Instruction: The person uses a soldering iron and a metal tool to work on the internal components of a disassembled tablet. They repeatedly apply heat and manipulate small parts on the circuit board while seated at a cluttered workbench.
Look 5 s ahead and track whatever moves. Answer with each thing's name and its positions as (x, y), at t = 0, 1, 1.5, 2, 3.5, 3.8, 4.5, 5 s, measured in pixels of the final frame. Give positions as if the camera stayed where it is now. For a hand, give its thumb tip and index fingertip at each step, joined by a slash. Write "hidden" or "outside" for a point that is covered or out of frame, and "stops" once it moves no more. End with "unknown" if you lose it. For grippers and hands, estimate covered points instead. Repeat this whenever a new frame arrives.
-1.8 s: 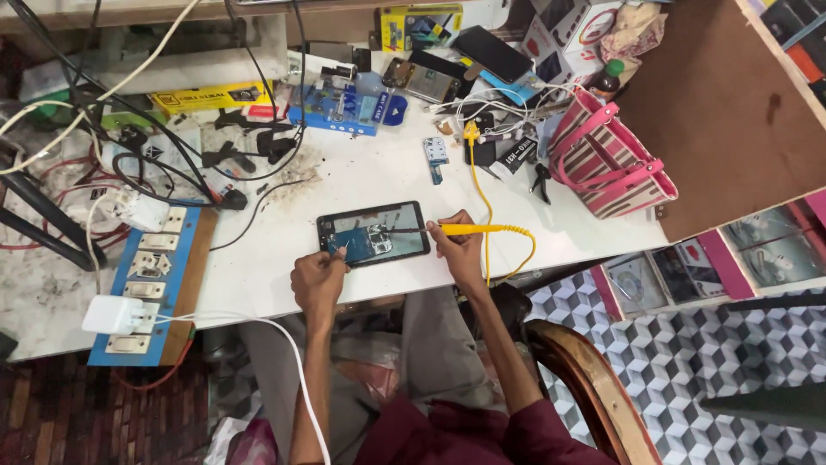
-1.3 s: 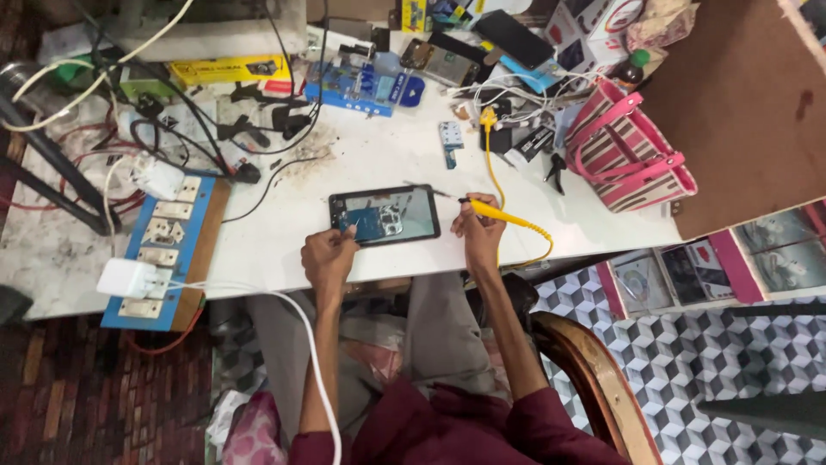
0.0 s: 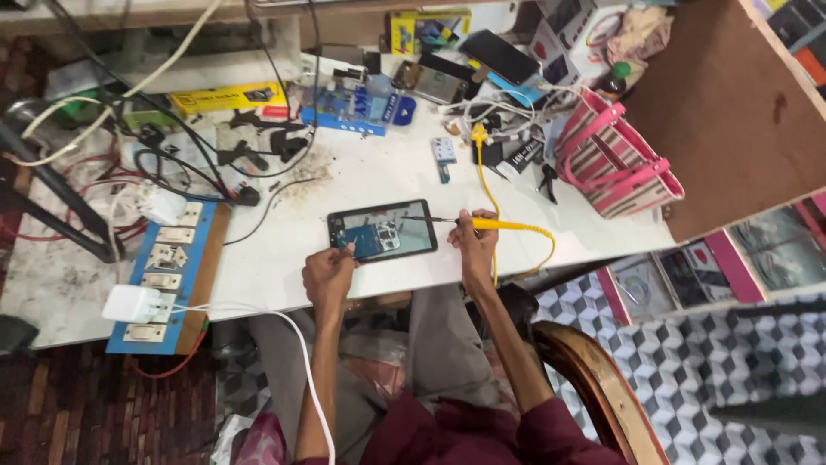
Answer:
yellow soldering iron: (481, 223) (479, 220) (463, 230) stops
right hand: (464, 213)/(469, 217) (462, 210)/(461, 215) (444, 227)/(445, 226) stops

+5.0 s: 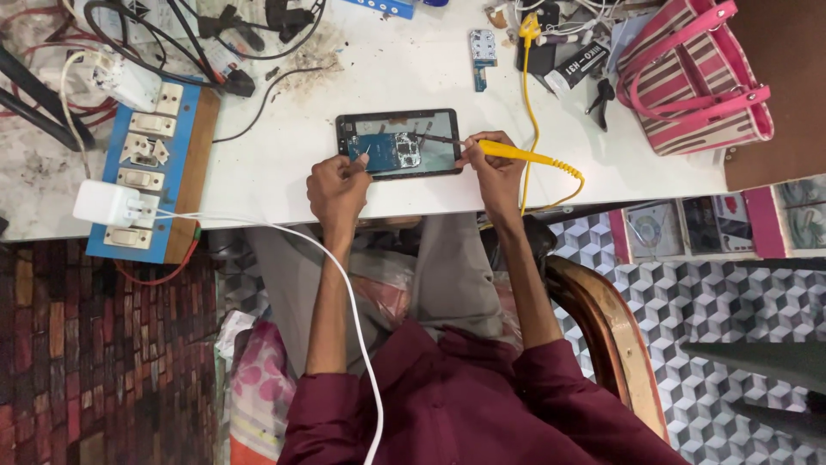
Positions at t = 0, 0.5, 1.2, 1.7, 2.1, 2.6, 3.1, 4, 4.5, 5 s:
left hand: (364, 158)/(361, 184) (363, 160)/(365, 177) (362, 158)/(363, 175) (354, 160)/(359, 173) (351, 163)/(343, 160) (356, 158)/(346, 162) (358, 168)/(349, 172) (355, 166)/(346, 170) (360, 166)/(348, 170) (354, 165)/(354, 174)
right hand: (469, 142)/(471, 140) (476, 145)/(477, 146) (468, 149)/(469, 153) (469, 148)/(473, 154) (467, 149)/(472, 155) (468, 150)/(473, 156) (470, 150)/(473, 155) (467, 149)/(472, 155) (468, 152)/(473, 158) (480, 143)/(486, 141)

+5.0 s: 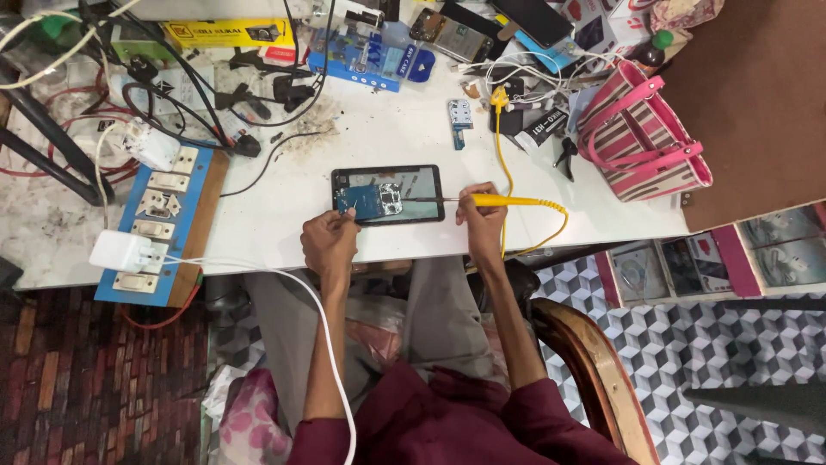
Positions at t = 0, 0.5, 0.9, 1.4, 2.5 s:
yellow soldering iron: (484, 200) (489, 190) (499, 192) (502, 191) (482, 200)
right hand: (463, 192)/(468, 190) (470, 189)/(475, 181) (486, 181)/(480, 180) (487, 185)/(485, 180) (455, 196)/(467, 195)

